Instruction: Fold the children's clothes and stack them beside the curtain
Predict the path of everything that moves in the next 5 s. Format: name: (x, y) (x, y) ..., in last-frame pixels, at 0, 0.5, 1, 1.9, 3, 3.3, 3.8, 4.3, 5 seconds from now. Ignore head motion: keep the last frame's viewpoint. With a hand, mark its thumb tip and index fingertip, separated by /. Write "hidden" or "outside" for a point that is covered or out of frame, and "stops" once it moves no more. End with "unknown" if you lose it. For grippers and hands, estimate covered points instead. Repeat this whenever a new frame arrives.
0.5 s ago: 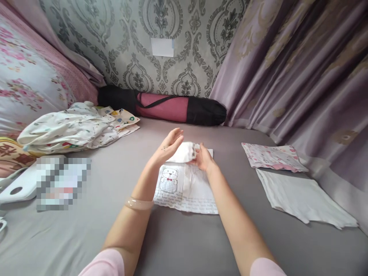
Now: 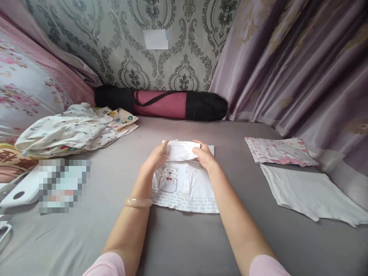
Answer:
left hand: (164, 156)/(169, 142) (163, 152)/(166, 140) (179, 152)/(175, 146) (176, 151)/(168, 145) (155, 149)/(155, 144) (154, 149)/(154, 144) (155, 149)/(154, 144) (154, 148)/(154, 144) (160, 147)/(160, 143)
right hand: (193, 151)/(191, 141) (200, 152)/(198, 139) (181, 156)/(180, 147) (196, 151)/(202, 145) (189, 153)/(188, 146) (189, 155)/(188, 148) (174, 154)/(174, 145) (165, 151)/(165, 143) (179, 149)/(183, 141)

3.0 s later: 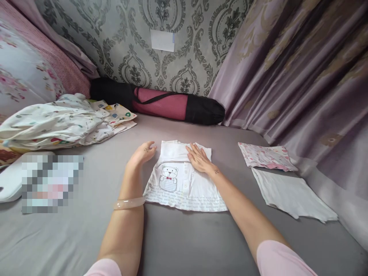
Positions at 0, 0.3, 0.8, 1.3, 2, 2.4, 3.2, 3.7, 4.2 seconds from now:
left hand: (155, 148)/(154, 143) (154, 147)/(153, 143) (154, 148)/(153, 143) (154, 147)/(153, 143) (160, 147)/(160, 142) (168, 158)/(170, 152) (164, 188)/(168, 173) (144, 208)/(152, 194) (145, 193)/(151, 190)
right hand: (189, 154)/(187, 147) (188, 155)/(186, 149) (174, 154)/(173, 145) (165, 150)/(165, 142) (180, 149)/(183, 142) (194, 152)/(197, 147) (205, 197)/(198, 182) (226, 215)/(216, 204) (231, 204)/(218, 199)

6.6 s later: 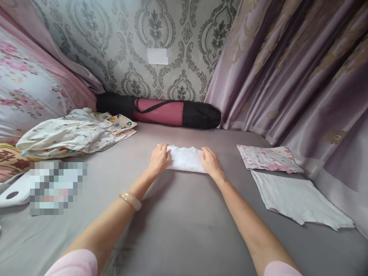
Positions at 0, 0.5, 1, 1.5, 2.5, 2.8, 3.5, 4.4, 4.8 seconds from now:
left hand: (169, 151)/(169, 146) (179, 158)/(179, 151) (180, 158)/(179, 151) (177, 158)/(173, 150) (167, 158)/(165, 151) (166, 158)/(165, 151) (165, 157)/(165, 150) (163, 155)/(163, 149) (154, 150)/(158, 147)
right hand: (203, 152)/(200, 148) (182, 158)/(181, 150) (182, 158)/(184, 149) (190, 158)/(194, 152) (197, 159)/(200, 153) (197, 158)/(200, 152) (186, 157)/(187, 150) (176, 157)/(177, 150) (171, 154)/(172, 148)

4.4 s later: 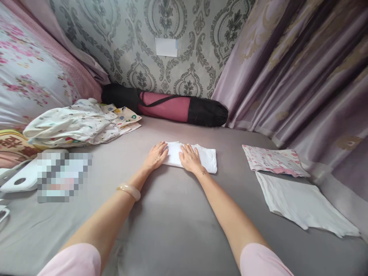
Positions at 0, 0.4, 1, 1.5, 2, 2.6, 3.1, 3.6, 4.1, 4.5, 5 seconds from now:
white baby shirt with bear print: (186, 156) (187, 156) (186, 157) (187, 156) (187, 156) (187, 157) (186, 155) (188, 156) (187, 156) (186, 156) (194, 144)
left hand: (167, 150)/(167, 145) (159, 146)/(163, 142) (154, 145)/(159, 141) (154, 144)/(159, 141) (160, 145)/(164, 142) (171, 155)/(172, 148) (174, 152)/(174, 150) (182, 152)/(180, 146) (166, 145)/(169, 143) (168, 144)/(169, 142) (167, 139)/(165, 136)
right hand: (180, 153)/(181, 146) (175, 150)/(176, 144) (172, 151)/(174, 144) (157, 150)/(160, 143) (164, 149)/(164, 142) (184, 153)/(186, 147) (198, 152)/(201, 145) (200, 153)/(201, 149) (211, 153)/(205, 149) (209, 151)/(206, 150) (220, 152)/(216, 150)

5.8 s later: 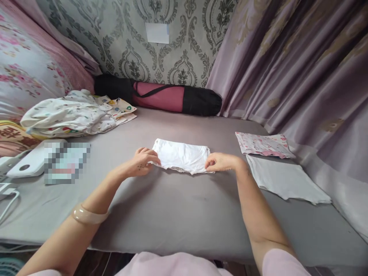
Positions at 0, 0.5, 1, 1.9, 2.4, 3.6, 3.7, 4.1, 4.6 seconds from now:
left hand: (149, 165)/(159, 167) (176, 153)/(177, 146) (175, 154)/(174, 146) (173, 151)/(171, 143) (171, 151)/(169, 143) (160, 146)/(162, 141) (159, 146)/(160, 141) (156, 145)/(160, 142) (148, 143)/(154, 138)
right hand: (209, 170)/(208, 172) (179, 154)/(177, 145) (179, 155)/(178, 145) (184, 153)/(187, 144) (189, 152)/(193, 144) (189, 150)/(192, 142) (178, 153)/(179, 143) (173, 154)/(173, 146) (163, 154)/(165, 144)

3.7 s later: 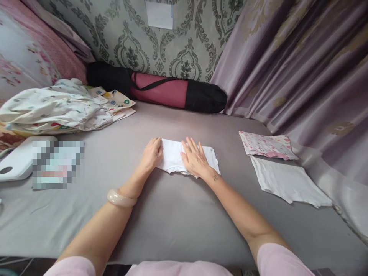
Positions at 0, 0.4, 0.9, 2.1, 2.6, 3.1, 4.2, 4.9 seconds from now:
white baby shirt with bear print: (186, 158) (186, 158) (185, 157) (182, 160) (180, 159) (236, 165) (282, 181) (282, 180)
left hand: (161, 146)/(162, 140) (158, 144)/(162, 141) (150, 142)/(155, 137) (159, 147)/(154, 151) unknown
right hand: (183, 154)/(183, 142) (177, 156)/(177, 146) (166, 154)/(168, 144) (220, 156)/(219, 157) (209, 162)/(207, 156) (262, 172)/(262, 170) (318, 183)/(315, 175) (313, 184)/(305, 176)

